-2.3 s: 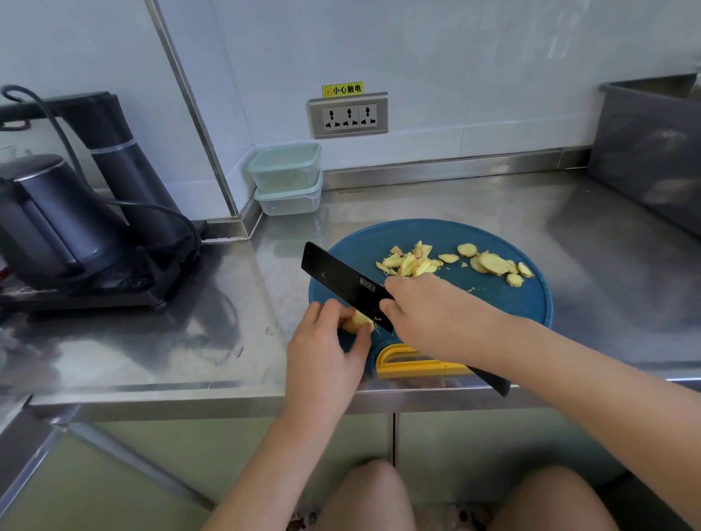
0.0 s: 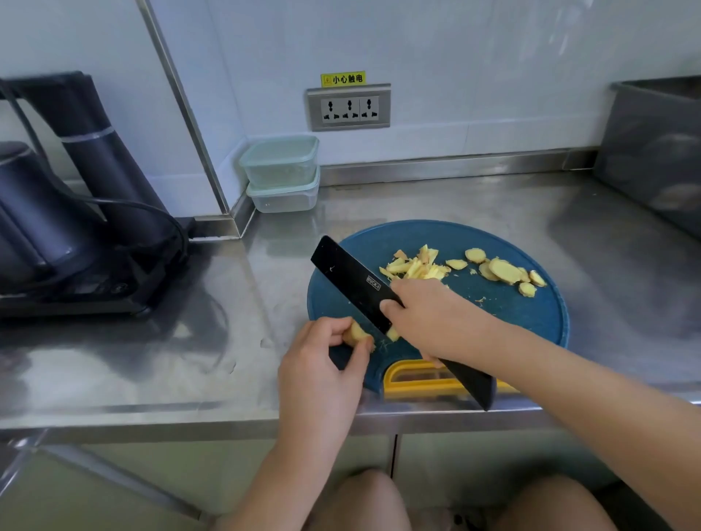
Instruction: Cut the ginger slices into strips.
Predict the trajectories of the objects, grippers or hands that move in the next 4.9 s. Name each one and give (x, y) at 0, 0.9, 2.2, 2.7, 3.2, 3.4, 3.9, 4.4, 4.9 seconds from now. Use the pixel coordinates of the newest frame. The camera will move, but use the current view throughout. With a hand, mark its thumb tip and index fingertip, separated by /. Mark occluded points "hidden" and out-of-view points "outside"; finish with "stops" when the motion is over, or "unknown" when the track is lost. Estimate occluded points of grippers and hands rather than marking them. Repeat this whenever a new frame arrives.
black kitchen knife: (391, 310) (401, 285) (457, 276) (463, 277) (420, 327) (404, 331) (393, 328) (395, 318) (393, 325)
pile of ginger strips: (415, 266) hidden (417, 298) (416, 298) (416, 274) stops
left hand: (367, 339)/(355, 322) (379, 307)/(371, 308) (403, 281)/(406, 279) (414, 272)/(406, 274) (366, 347)/(368, 319) (356, 355)/(367, 332) (356, 346)/(364, 336) stops
right hand: (386, 294)/(395, 312) (387, 267)/(394, 294) (444, 259)/(451, 285) (448, 260)/(458, 285) (407, 316)/(415, 336) (391, 315)/(400, 333) (383, 312)/(396, 331) (385, 301)/(400, 323) (384, 315)/(395, 332)

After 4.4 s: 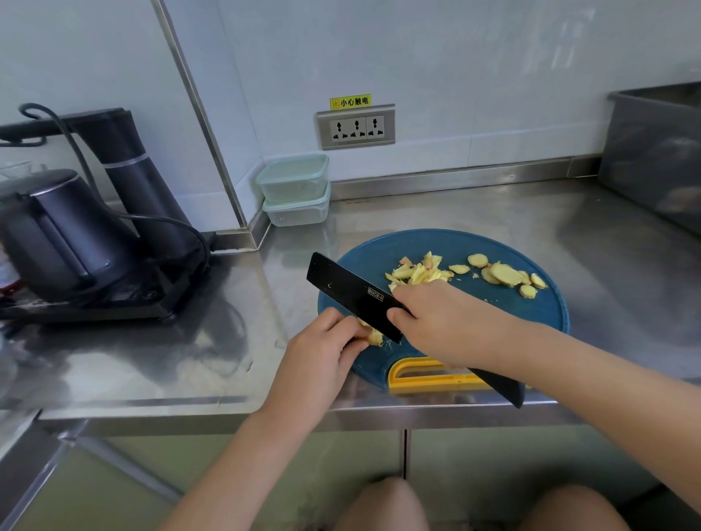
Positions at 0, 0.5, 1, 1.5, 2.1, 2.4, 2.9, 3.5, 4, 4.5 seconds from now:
black kitchen knife: (398, 317) (396, 324) (392, 324) (383, 329) (382, 326) (365, 321) (384, 328) (375, 323) (404, 313) (394, 324)
left hand: (363, 347)/(367, 340) (364, 348)/(372, 339) (364, 346)/(370, 339) (359, 347)/(365, 340) (359, 345)/(364, 340) (348, 345)/(356, 344) (361, 343)/(364, 337) (356, 346)/(361, 342) (361, 343)/(362, 338) (362, 343)/(362, 339)
right hand: (388, 302)/(402, 322) (387, 314)/(398, 330) (386, 313)/(393, 325) (380, 326)/(388, 331) (377, 324)/(385, 328) (371, 319)/(370, 317) (381, 321)/(387, 330) (378, 318)/(375, 312) (394, 296)/(406, 317) (386, 310)/(397, 326)

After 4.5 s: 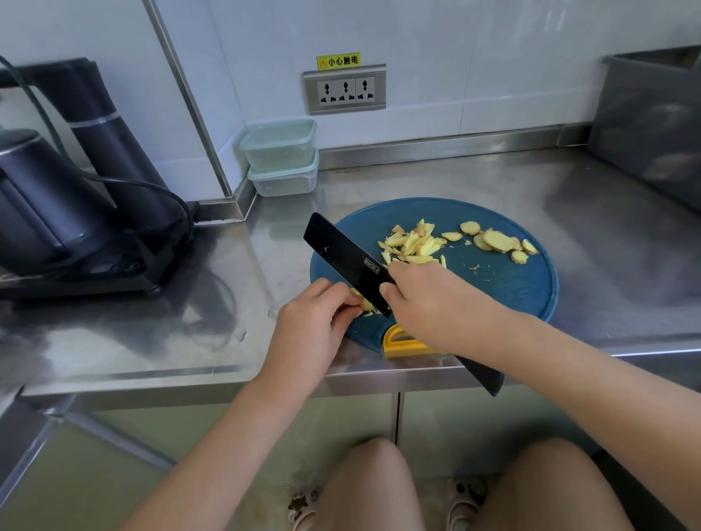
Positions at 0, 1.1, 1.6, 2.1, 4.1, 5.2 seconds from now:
black kitchen knife: (390, 290) (380, 294) (375, 295) (372, 292) (390, 292) (373, 295)
right hand: (382, 276)/(393, 292) (381, 293)/(385, 298) (374, 293)/(379, 298) (369, 293)/(373, 300) (383, 276)/(394, 296) (373, 302)/(380, 299)

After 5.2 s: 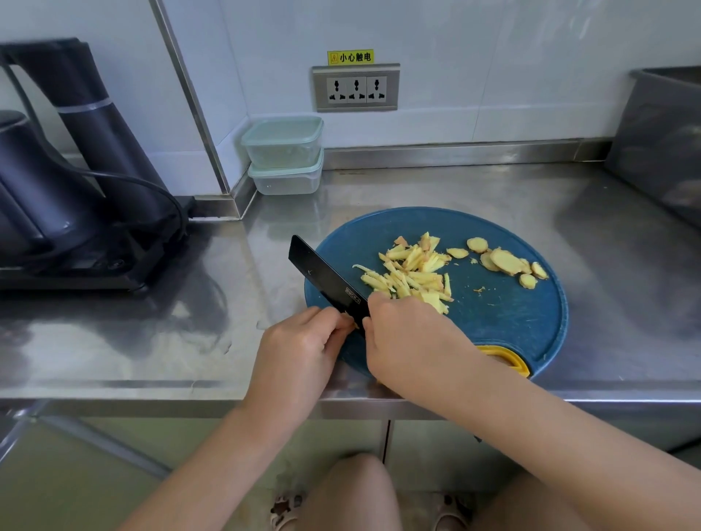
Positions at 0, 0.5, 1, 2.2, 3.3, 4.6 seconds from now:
black kitchen knife: (369, 315) (360, 306) (397, 299) (594, 224) (534, 241) (537, 241)
pile of ginger strips: (411, 272) (411, 272) (411, 272) (418, 235) (412, 245) (412, 245)
large ginger slice: (506, 262) (506, 262) (506, 262) (506, 262) (506, 262) (487, 283)
left hand: (348, 321)/(346, 330) (344, 329)/(344, 332) (361, 327)/(346, 317) (420, 263)/(426, 248) (501, 266)/(486, 268) (495, 291)/(491, 269)
right hand: (368, 322)/(376, 320) (354, 300)/(365, 315) (386, 283)/(396, 302) (579, 213)/(599, 235) (523, 228)/(534, 244) (525, 231)/(535, 244)

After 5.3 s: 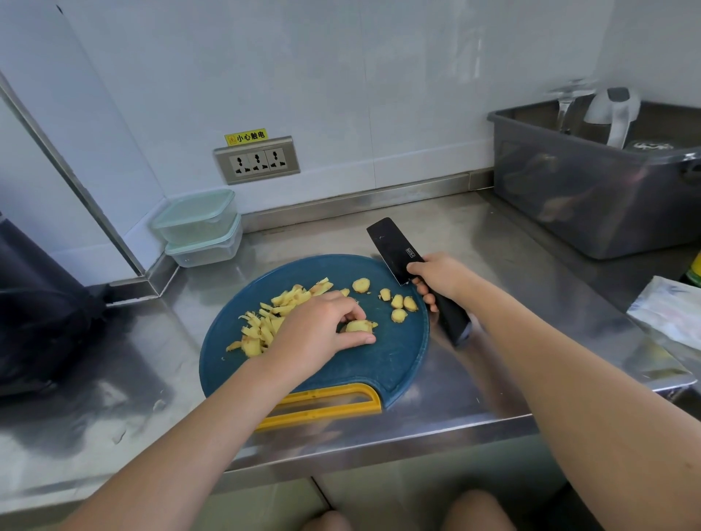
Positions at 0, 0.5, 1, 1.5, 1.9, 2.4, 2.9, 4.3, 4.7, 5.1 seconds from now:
black kitchen knife: (417, 277) (417, 278) (417, 278) (417, 278) (416, 279) (417, 278) (417, 278) (421, 309) (443, 361) (440, 377)
large ginger slice: (358, 330) (357, 332) (357, 332) (358, 335) (358, 337) (355, 338) (355, 338) (334, 360) (341, 354) (356, 345)
round ginger slice: (360, 285) (360, 285) (360, 285) (360, 285) (360, 285) (360, 285) (365, 287) (337, 355) (343, 349) (360, 342)
left hand: (377, 334)/(368, 317) (352, 321)/(363, 312) (332, 321)/(359, 319) (364, 344)/(375, 319) (363, 345)/(380, 324) (357, 288)/(358, 268) (363, 290)/(359, 285) (350, 364)/(347, 345) (351, 361)/(342, 335) (367, 348)/(360, 339)
right hand: (407, 270)/(415, 282) (408, 268)/(415, 282) (408, 269)/(415, 281) (408, 269)/(415, 281) (408, 270)/(415, 281) (408, 269)/(415, 281) (408, 269)/(415, 281) (409, 301)/(427, 318) (423, 336)/(451, 363) (425, 359)/(446, 377)

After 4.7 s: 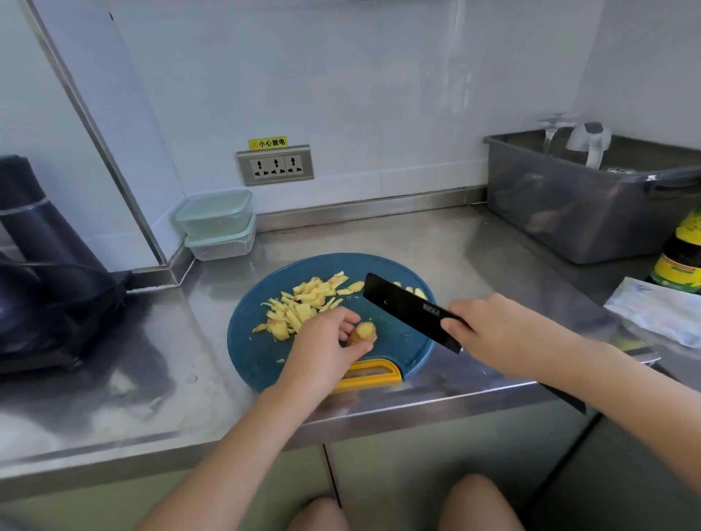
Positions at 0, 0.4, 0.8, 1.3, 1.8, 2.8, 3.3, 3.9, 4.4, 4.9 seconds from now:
black kitchen knife: (458, 334) (455, 348) (444, 351) (444, 349) (435, 349) (439, 350) (438, 347) (431, 347) stops
large ginger slice: (361, 335) (374, 328) (376, 330) (378, 331) (376, 334) (374, 333) (376, 333) (376, 336) stops
round ginger slice: (366, 328) (381, 322) hidden hidden hidden hidden hidden hidden hidden hidden
left hand: (373, 339)/(364, 317) (387, 329)/(380, 321) (384, 335)/(382, 326) (385, 333)/(382, 331) stops
right hand: (440, 314)/(465, 335) (442, 333)/(460, 349) (442, 352)/(449, 352) (438, 339)/(444, 341) (451, 357)/(444, 349) (429, 328)/(438, 346) (428, 331)/(439, 341) (423, 350)/(431, 349) (415, 349)/(426, 352) (414, 328)/(421, 343)

